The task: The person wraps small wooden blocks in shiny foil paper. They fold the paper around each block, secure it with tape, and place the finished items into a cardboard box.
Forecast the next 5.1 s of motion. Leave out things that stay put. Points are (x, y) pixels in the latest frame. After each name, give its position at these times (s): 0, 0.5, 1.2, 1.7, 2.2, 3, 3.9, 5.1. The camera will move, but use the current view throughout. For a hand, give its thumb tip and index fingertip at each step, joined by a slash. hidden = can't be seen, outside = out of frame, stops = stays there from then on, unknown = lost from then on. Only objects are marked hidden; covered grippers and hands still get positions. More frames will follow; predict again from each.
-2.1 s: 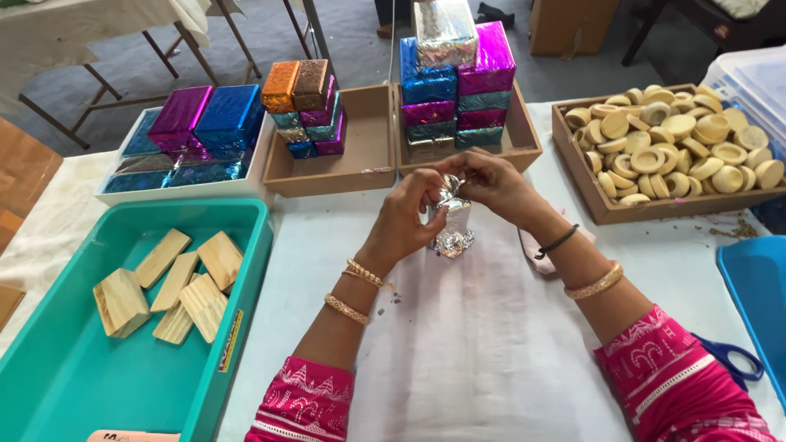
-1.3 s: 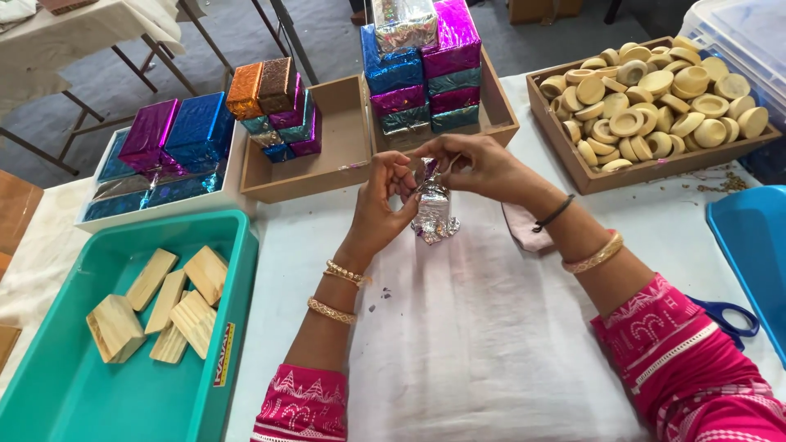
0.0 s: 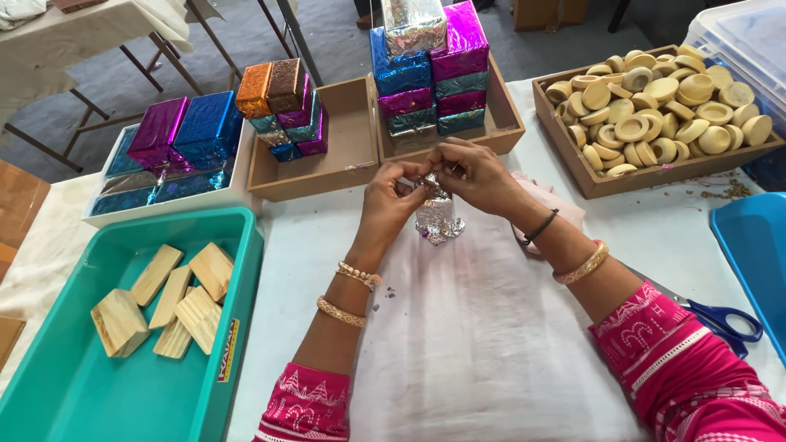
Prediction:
left hand: (432, 186)/(424, 169) (424, 188)/(419, 182) (425, 185)/(420, 183) (425, 182)/(421, 178) (422, 181)/(418, 175) (426, 196)/(424, 170) (422, 201)/(428, 183) (415, 211)/(434, 181)
right hand: (435, 179)/(432, 169) (443, 192)/(428, 176) (439, 192)/(437, 180) (441, 186)/(435, 180) (434, 188)/(430, 171) (434, 203)/(423, 192) (444, 197)/(436, 182) outside

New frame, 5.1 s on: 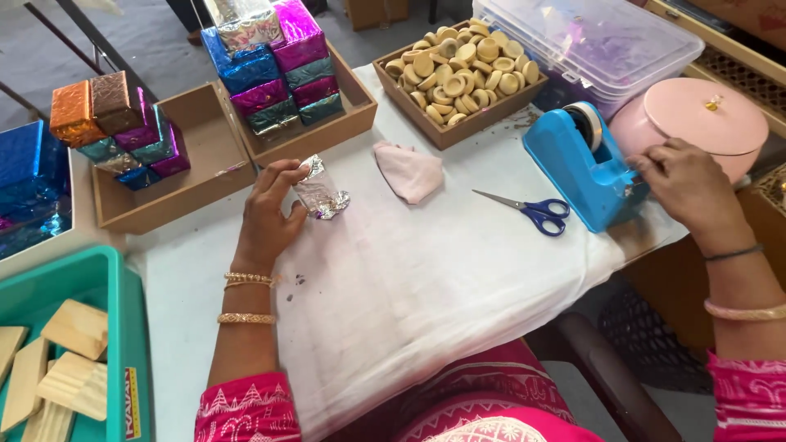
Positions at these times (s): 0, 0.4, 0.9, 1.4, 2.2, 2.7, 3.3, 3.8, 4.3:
silver foil-wrapped block: (318, 188) (319, 188) (312, 191) (303, 199) (302, 206) (303, 203) (304, 203) (295, 199) (274, 159)
piece of clear tape: hidden (627, 146) hidden hidden (293, 174) (296, 170) (294, 170) hidden hidden
left hand: (297, 203)/(306, 169) (296, 203)/(307, 169) (294, 206)/(301, 177) (291, 211)/(290, 178) (293, 215)/(287, 187) (290, 214)/(280, 186) (292, 212)/(289, 185) (298, 192)/(270, 165) (247, 185)/(235, 170)
right hand: (637, 161)/(640, 161) (644, 154)/(645, 152) (672, 176)/(672, 182) (649, 217)/(640, 216) (293, 175)/(306, 172) (295, 179)/(304, 163) (308, 190)/(292, 174) (304, 191)/(283, 164) (297, 216)/(289, 194)

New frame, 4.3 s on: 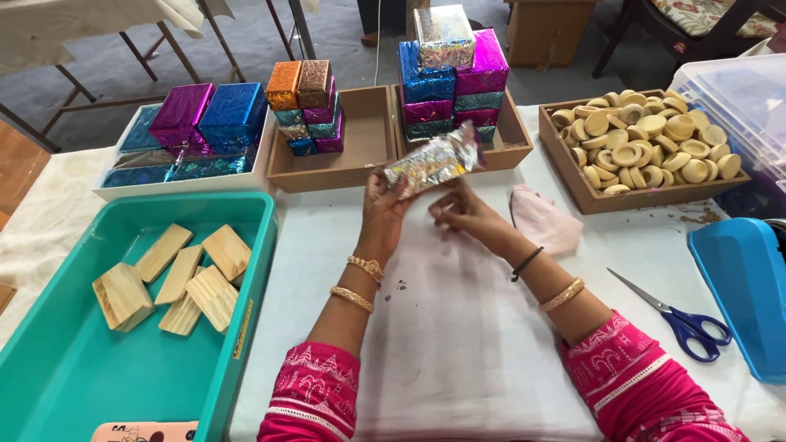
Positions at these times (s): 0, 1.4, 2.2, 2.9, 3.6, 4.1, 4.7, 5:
silver foil-wrapped block: (432, 163) (433, 209) stops
left hand: (402, 178)/(395, 162) (437, 195)/(433, 178) (436, 192)/(429, 178) (419, 173)/(412, 173) (408, 163)/(408, 141) (433, 194)/(417, 165) (427, 187)/(421, 165) (428, 179)/(423, 170)
right hand: (432, 221)/(429, 197) (445, 183)/(449, 172) (433, 189)/(447, 142) (426, 190)/(437, 171) (427, 190)/(439, 175) (430, 190)/(440, 170) (433, 190)/(443, 159) (434, 187)/(441, 166)

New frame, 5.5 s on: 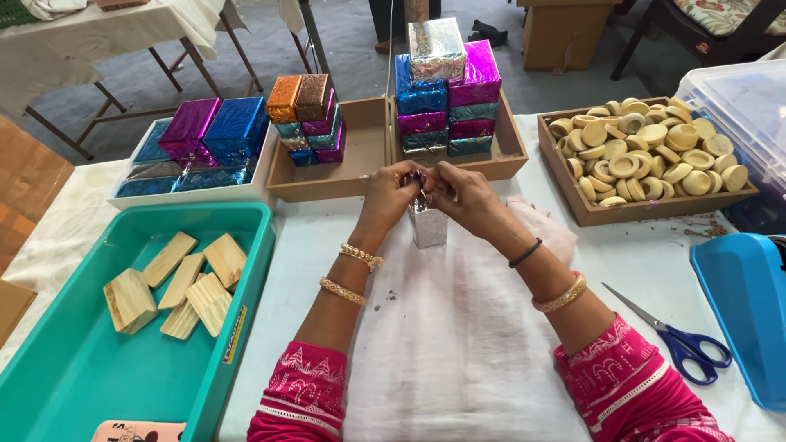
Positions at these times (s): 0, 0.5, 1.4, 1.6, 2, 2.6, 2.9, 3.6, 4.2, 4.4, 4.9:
left hand: (418, 180)/(426, 172) (414, 200)/(398, 198) (419, 211)/(421, 195) (427, 218)/(424, 194) (432, 223)/(428, 193) (435, 213)/(432, 194) (435, 212)/(431, 199) (426, 203)/(420, 179) (422, 195)/(423, 193) (420, 194)/(420, 192) (427, 196)/(421, 185)
right hand: (426, 196)/(432, 189) (424, 202)/(422, 192) (430, 192)/(428, 170) (433, 194)/(423, 162) (436, 181)/(430, 147) (433, 189)/(429, 180) (438, 194)/(431, 182) (437, 195)/(435, 175) (436, 196)/(434, 187) (430, 198)/(435, 187) (429, 198)/(430, 186)

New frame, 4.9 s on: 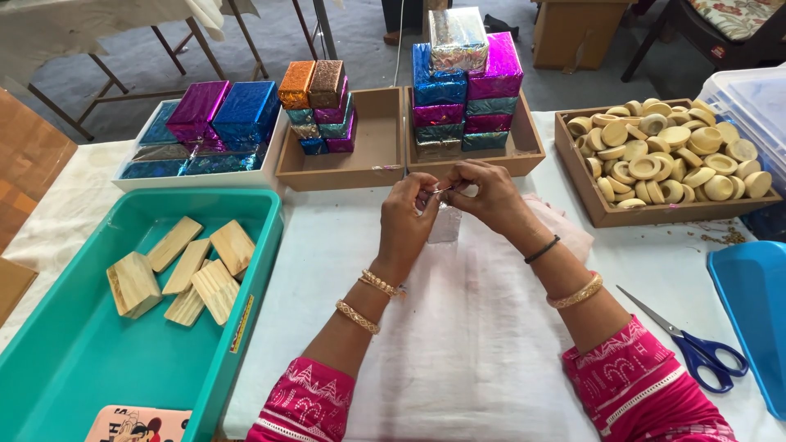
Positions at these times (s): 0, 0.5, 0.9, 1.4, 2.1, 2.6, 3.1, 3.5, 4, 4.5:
left hand: (440, 194)/(435, 182) (434, 202)/(430, 198) (433, 205)/(431, 197) (436, 206)/(436, 194) (436, 206)/(436, 197) (433, 207)/(435, 199) (433, 207)/(434, 198) (436, 214)/(437, 200) stops
right hand: (442, 195)/(443, 184) (447, 207)/(446, 192) (444, 211)/(444, 197) (443, 212)/(447, 193) (443, 211)/(449, 194) (441, 211)/(450, 194) (441, 211)/(450, 194) (446, 210)/(454, 193) (493, 177)/(505, 156) outside

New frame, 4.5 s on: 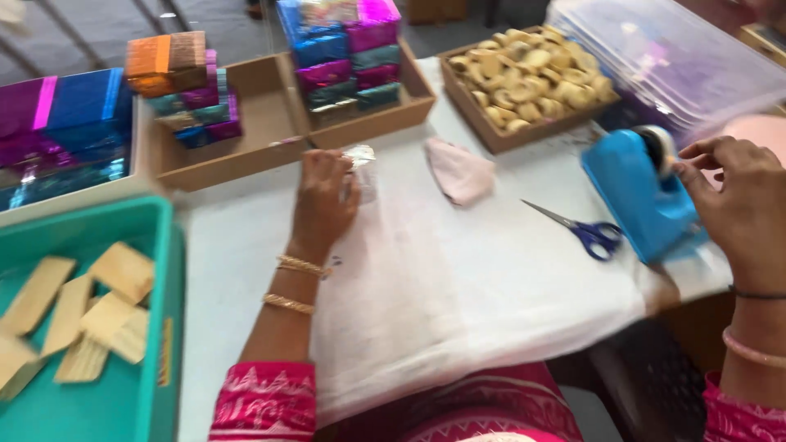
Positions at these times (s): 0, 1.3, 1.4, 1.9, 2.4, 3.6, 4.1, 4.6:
piece of clear tape: hidden (723, 203) (726, 205) hidden hidden (355, 158) (358, 156) (363, 155)
right hand: (675, 162)/(689, 157) (727, 206)/(755, 198) (735, 208)/(763, 202) (709, 238)/(721, 240) (636, 239)/(642, 249) (353, 161)/(364, 150) (360, 163)/(376, 152) (370, 166)/(368, 150)

